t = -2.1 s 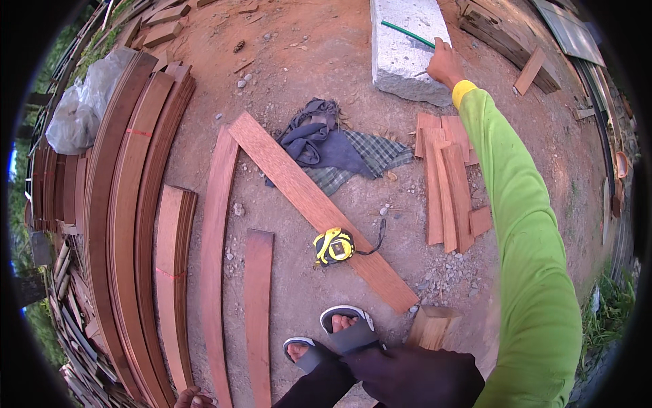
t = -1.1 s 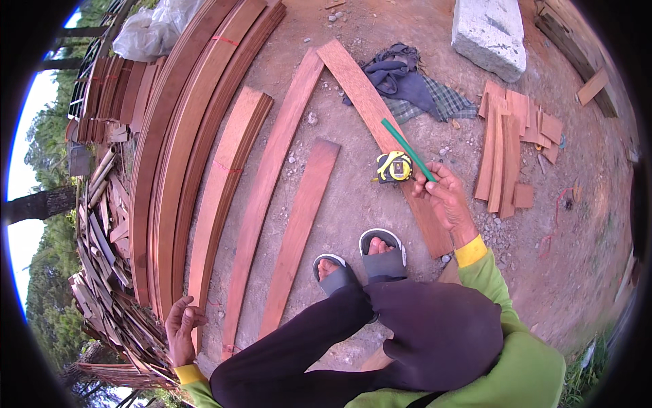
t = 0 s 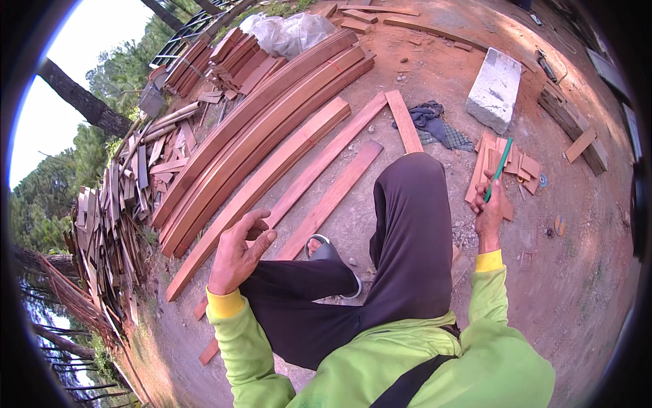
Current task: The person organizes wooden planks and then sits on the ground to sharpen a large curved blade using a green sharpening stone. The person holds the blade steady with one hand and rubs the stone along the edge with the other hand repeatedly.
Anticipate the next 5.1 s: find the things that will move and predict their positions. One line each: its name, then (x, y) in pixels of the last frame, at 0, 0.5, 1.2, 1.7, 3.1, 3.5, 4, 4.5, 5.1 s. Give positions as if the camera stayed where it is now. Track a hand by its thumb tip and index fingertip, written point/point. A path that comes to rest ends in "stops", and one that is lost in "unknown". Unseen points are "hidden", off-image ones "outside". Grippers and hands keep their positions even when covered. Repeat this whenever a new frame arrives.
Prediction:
green carpenter pencil: (499, 169) (484, 217) (428, 179) (435, 171) (433, 131) (387, 101) (292, 206) (314, 210) (435, 156)
short reddish wooden plank: (409, 136) (409, 136) (409, 136) (409, 136) (414, 123) (383, 98) (282, 174) (282, 188) (279, 194)
yellow and black tape measure: (412, 164) (412, 164) (412, 164) (418, 170) (461, 192) stops
left hand: (274, 233)/(266, 215) (268, 256)/(256, 243) (259, 271)/(249, 259) (258, 270)/(249, 259) (277, 258)/(266, 248) (289, 232)/(261, 210) (288, 214)/(272, 201) (242, 223)/(247, 228) (231, 231)/(241, 238)
right hand: (492, 183)/(485, 174) (468, 223)/(466, 221) (429, 189)/(430, 183) (436, 184)/(439, 184) (434, 128)/(423, 143) (382, 77)/(357, 96) (280, 186)/(285, 209) (296, 206)/(292, 220) (415, 135)/(402, 136)

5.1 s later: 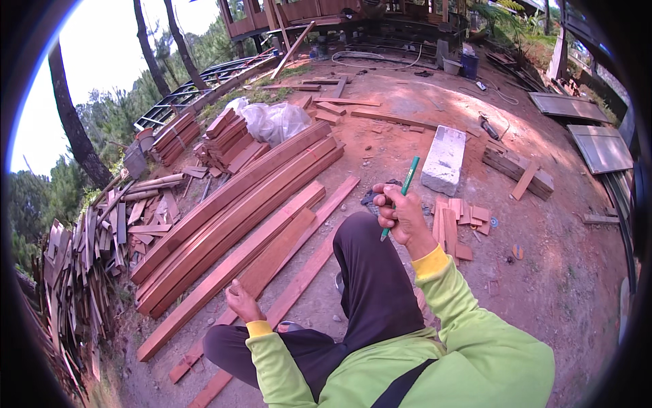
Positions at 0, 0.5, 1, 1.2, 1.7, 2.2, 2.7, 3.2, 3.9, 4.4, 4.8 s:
green carpenter pencil: (400, 199) (351, 186) (355, 186) (356, 184) (358, 175) (362, 181) (368, 189) (370, 190) (374, 189) (377, 178) (378, 176)
short reddish wooden plank: (275, 253) (278, 253) (277, 253) (278, 253) (278, 254) (277, 254) (276, 255) (277, 254) (306, 238) (316, 249) (320, 254)
left hand: (233, 280)/(240, 289) (235, 285)/(241, 289) (235, 287)/(242, 293) (235, 287)/(241, 292) (236, 286)/(243, 292) (236, 286)/(242, 291) (235, 287)/(242, 292) (235, 284)/(243, 292) (255, 276)/(259, 277) (269, 290)/(275, 294) (275, 299)/(276, 304)
right hand: (386, 188)/(378, 190) (344, 178)/(341, 181) (349, 178)/(343, 184) (352, 176)/(345, 181) (363, 166)/(345, 171) (368, 173)/(363, 172) (371, 181)/(368, 178) (371, 183)/(366, 177) (380, 183)/(373, 180) (387, 174)/(370, 175) (389, 171)/(372, 174)

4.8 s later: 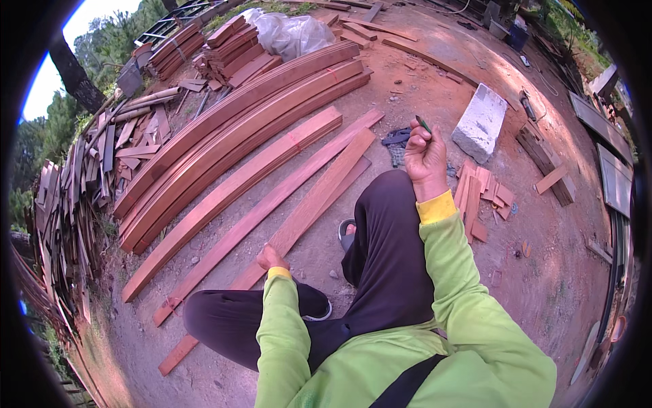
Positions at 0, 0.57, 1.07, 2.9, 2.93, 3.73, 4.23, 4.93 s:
green carpenter pencil: (424, 125) (417, 126) (356, 149) (252, 17) (258, 8) hidden hidden hidden
left hand: (265, 244)/(266, 247) (259, 234)/(249, 235) (230, 169)/(232, 170) outside outside unknown
right hand: (439, 123)/(416, 121) (422, 117)/(410, 121) (342, 156)/(337, 138) (245, 55)/(226, 102) (245, 48)/(221, 93) unknown

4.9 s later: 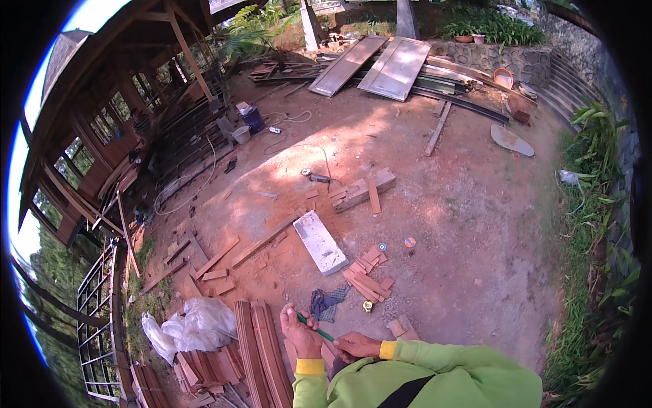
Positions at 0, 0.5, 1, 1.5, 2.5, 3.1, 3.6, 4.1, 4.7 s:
green carpenter pencil: (320, 331) (330, 286) (342, 260) (401, 206) (430, 101) (380, 101) (364, 97) (339, 78) (318, 72)
left hand: (287, 309)/(292, 308) (312, 255)/(316, 253) (331, 228)/(334, 228) (400, 182)/(402, 183) (428, 93)/(428, 94) (379, 98)/(380, 100) (363, 95)/(364, 97) (340, 77)/(340, 79) (317, 71)/(320, 73)
right hand: (333, 343)/(341, 354) (340, 308)/(341, 319) (346, 286)/(346, 297) (397, 229)/(396, 239) (429, 124)/(430, 131) (424, 116)/(426, 120) (392, 88)/(393, 91) (382, 90)/(383, 92) (354, 82)/(355, 83)

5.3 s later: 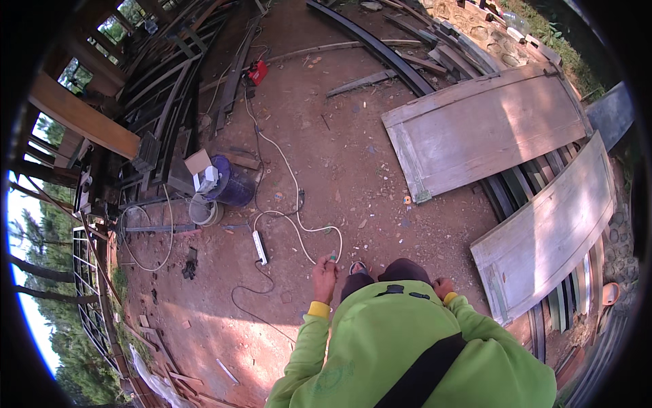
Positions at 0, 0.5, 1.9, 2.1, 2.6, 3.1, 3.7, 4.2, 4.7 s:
green carpenter pencil: (329, 262) hidden hidden hidden hidden hidden hidden outside outside
left hand: (332, 259)/(335, 256) (303, 175)/(306, 184) (295, 63)/(296, 65) (305, 54)/(305, 55) (318, 10)/(317, 11) (338, 2)/(339, 3) outside outside outside
right hand: (433, 281)/(434, 283) (408, 187)/(410, 194) (374, 52)/(375, 56) (376, 36)/(376, 40) (375, 28)/(375, 30) (380, 24)/(381, 27) outside outside outside

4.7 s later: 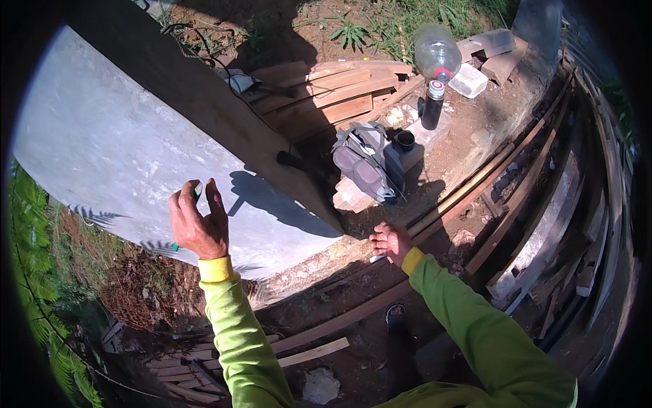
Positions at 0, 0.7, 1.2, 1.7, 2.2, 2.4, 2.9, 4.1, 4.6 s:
green carpenter pencil: (187, 216) (202, 161) (204, 164) (192, 166) (366, 280) (444, 353) outside outside outside
curved sickle with black handle: (297, 165) (316, 169) (329, 176) (353, 173) (563, 269) (582, 337) hidden hidden hidden
left hand: (208, 180)/(194, 180) (218, 149)/(188, 154) (218, 152)/(193, 152) (214, 147)/(197, 144) (367, 258)/(374, 252) (457, 329)/(462, 322) (522, 398)/(528, 390) outside outside
right hand: (381, 224)/(376, 230) (328, 167)/(325, 175) (332, 163)/(328, 166) (361, 186)/(346, 188) (520, 285)/(525, 276) (541, 328)/(543, 321) (560, 370)/(553, 378) outside outside

